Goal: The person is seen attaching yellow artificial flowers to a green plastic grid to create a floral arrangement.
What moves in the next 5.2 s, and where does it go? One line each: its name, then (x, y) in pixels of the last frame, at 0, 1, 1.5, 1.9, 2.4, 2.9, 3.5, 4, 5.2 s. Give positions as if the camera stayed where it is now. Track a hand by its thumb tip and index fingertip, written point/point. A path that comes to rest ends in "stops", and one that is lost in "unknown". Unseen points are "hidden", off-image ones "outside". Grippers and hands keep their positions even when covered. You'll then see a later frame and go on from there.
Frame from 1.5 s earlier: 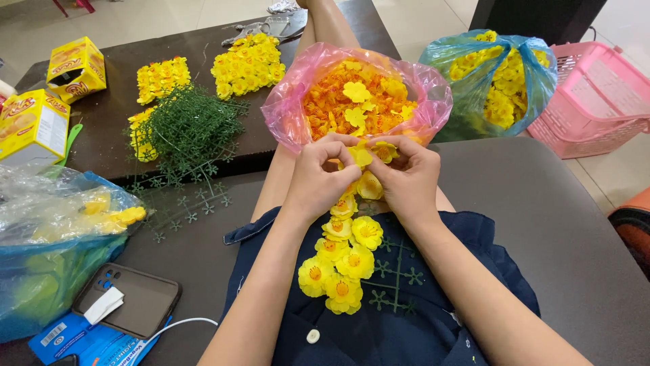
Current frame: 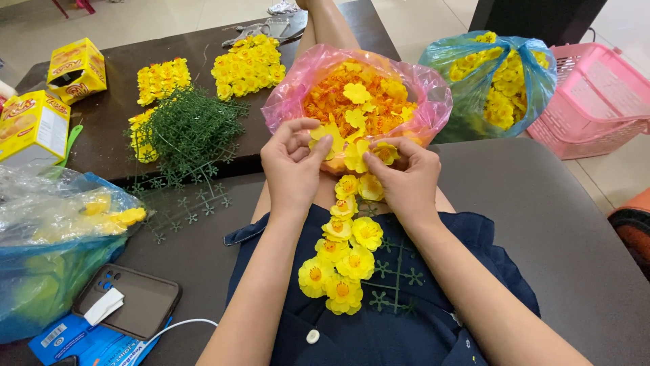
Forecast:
layered yellow artificial flower: (384, 153) (348, 140) (331, 164) (328, 168) (335, 162) (338, 159) (342, 157) (345, 155) (376, 142)
yellow fabric petal: (326, 140) (321, 150) (327, 156) (329, 153) (334, 153) (336, 155) hidden hidden hidden
left hand: (328, 138)/(316, 124) (316, 143)/(313, 138) (324, 149)/(323, 144) (328, 152)/(328, 146) (325, 148)/(331, 140) (327, 150)/(337, 145) (332, 154)/(341, 146) (328, 154)/(335, 140) (336, 126)/(337, 107)
right hand: (363, 152)/(375, 138) (338, 131)/(335, 130) (331, 170)/(333, 159) (325, 174)/(330, 159) (330, 170)/(333, 155) (335, 164)/(341, 155) (338, 161)/(345, 157) (332, 162)/(346, 141) (375, 147)/(381, 124)

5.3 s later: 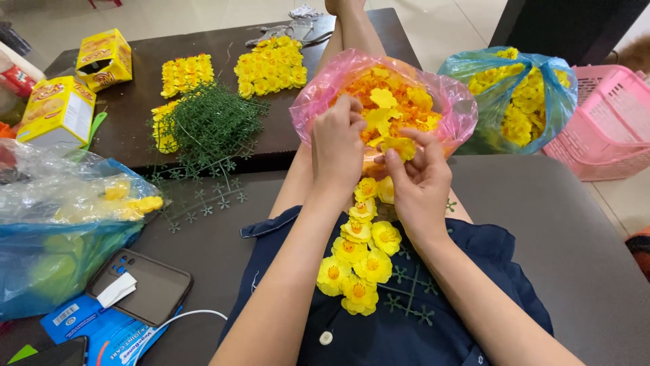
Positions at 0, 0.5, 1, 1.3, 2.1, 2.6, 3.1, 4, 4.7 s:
layered yellow artificial flower: (398, 147) (384, 157) (387, 159) (398, 151) (393, 153) (393, 155) (395, 155) (385, 157) (389, 157)
yellow fabric petal: (374, 120) (366, 146) (360, 145) (367, 145) (366, 166) (367, 169) (368, 167) (361, 180) (358, 162)
left hand: (359, 124)/(362, 109) (363, 153)/(354, 142) (370, 158)/(357, 145) (358, 148)/(358, 135) (366, 153)/(364, 155) (369, 152)/(365, 148) (373, 152)/(366, 149) (356, 179)/(350, 159) (374, 168)/(347, 154)
right hand: (392, 151)/(402, 128) (366, 164)/(380, 138) (366, 165)/(383, 140) (371, 160)/(396, 134) (375, 162)/(392, 136) (373, 161)/(390, 138) (375, 159)/(392, 137) (368, 166)/(384, 139) (370, 165)/(388, 139)

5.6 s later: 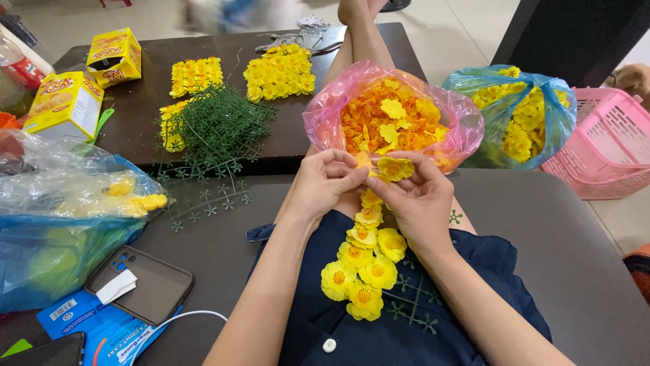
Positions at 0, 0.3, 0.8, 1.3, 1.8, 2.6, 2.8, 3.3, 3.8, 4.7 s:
layered yellow artificial flower: (395, 168) (404, 168) (433, 166) (421, 165) (404, 163) (371, 177) (373, 177) (373, 173) (374, 171) (375, 179)
yellow fabric petal: (366, 167) (374, 180) (395, 171) (384, 174) (363, 157) (369, 170) (371, 170) hidden hidden hidden
yellow fabric petal: hidden hidden (348, 156) (357, 141) stops
left hand: (371, 171)/(358, 164) (372, 183)/(363, 166) (338, 155)/(331, 147) (357, 151)/(361, 133) (360, 159)/(356, 152) (364, 166)/(366, 164) (364, 167)/(366, 162) (371, 171)/(370, 165) (362, 167)/(367, 157) (360, 172)/(356, 158)
right hand: (370, 179)/(394, 151) (380, 174)/(402, 153) (410, 161)/(433, 149) (397, 164)/(421, 151) (397, 159)/(396, 150) (368, 184)/(372, 172) (375, 178)/(375, 173) (375, 175)/(379, 171) (373, 176)/(392, 154) (371, 181)/(390, 155)

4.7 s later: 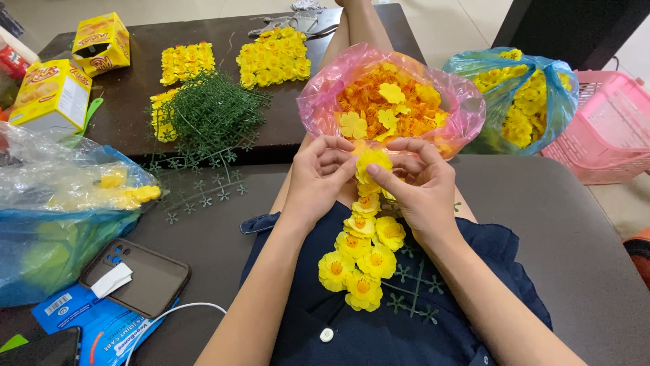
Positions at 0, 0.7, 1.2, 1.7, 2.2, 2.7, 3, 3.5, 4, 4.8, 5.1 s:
green plastic grid with yellow flowers: (383, 248) (391, 247) (386, 225) (390, 220) (379, 209) (382, 210) (384, 212) (382, 213) (381, 215) (353, 138) (365, 169)
layered yellow artificial flower: (373, 166) (411, 163) (408, 159) (392, 173) (365, 174) (364, 176) (366, 179) (364, 180) (362, 176) hidden hidden
left hand: (357, 160)/(353, 145) (401, 211)/(386, 204) (389, 184)/(387, 181) (367, 172)/(376, 168) (342, 167)/(352, 159) (349, 172)/(355, 164) (351, 175)/(357, 168) (350, 179)/(355, 171) (354, 177)/(358, 173) (280, 102)/(286, 109) (307, 124)/(308, 128)
right hand: (368, 169)/(389, 140) (409, 163)/(414, 151) (397, 167)/(412, 142) (382, 187)/(394, 160) (360, 177)/(370, 170) (362, 181)/(372, 176) (364, 181)/(373, 180) (364, 179)/(372, 179) (366, 179)/(375, 175) (436, 140)/(433, 126) (446, 139)/(421, 144)

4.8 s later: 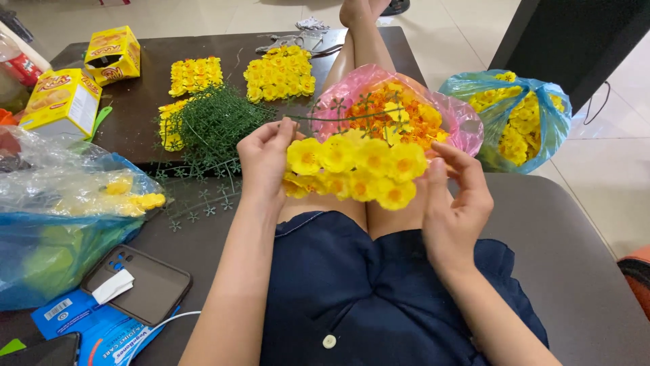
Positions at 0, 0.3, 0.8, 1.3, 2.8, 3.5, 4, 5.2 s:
green plastic grid with yellow flowers: (357, 155) (368, 184) (366, 275) stops
left hand: (289, 118)/(294, 125) (313, 139)/(314, 143) (392, 192)/(372, 193) (346, 140)/(341, 136) (385, 139)/(378, 125) (390, 139)/(381, 127) (385, 138)/(381, 133) (373, 133)/(371, 134)
right hand: (437, 159)/(434, 145) (446, 158)/(422, 162) (417, 156)/(421, 158) (367, 142)/(377, 146) (415, 121)/(410, 121) (412, 119)/(408, 118) (410, 121)/(406, 121) (387, 126)/(390, 114)

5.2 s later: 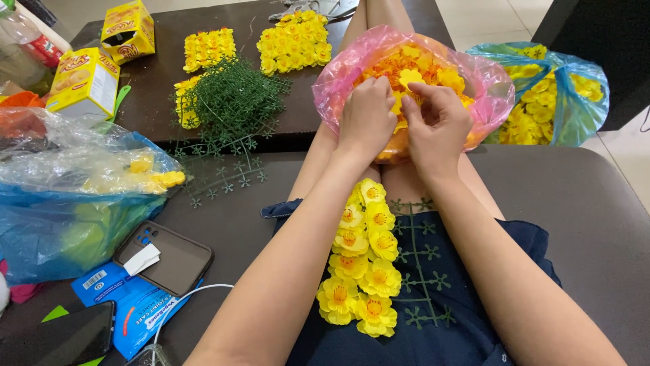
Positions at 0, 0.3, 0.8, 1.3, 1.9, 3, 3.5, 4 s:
yellow fabric petal: hidden hidden hidden hidden (389, 91) (375, 107) (380, 114) (366, 113)
left hand: (391, 103)/(389, 104) (389, 94)/(391, 93) (390, 99)/(390, 99) (398, 95)/(394, 104) (384, 93)/(381, 90) (381, 109)/(376, 98) (381, 111)/(384, 103) (372, 110)/(371, 107)
right hand: (407, 94)/(411, 81) (407, 96)/(413, 78) (404, 95)/(407, 82) (407, 92)/(409, 81) (404, 99)/(413, 91) (405, 93)/(409, 86) (409, 99)/(409, 94) (397, 101)/(400, 99)

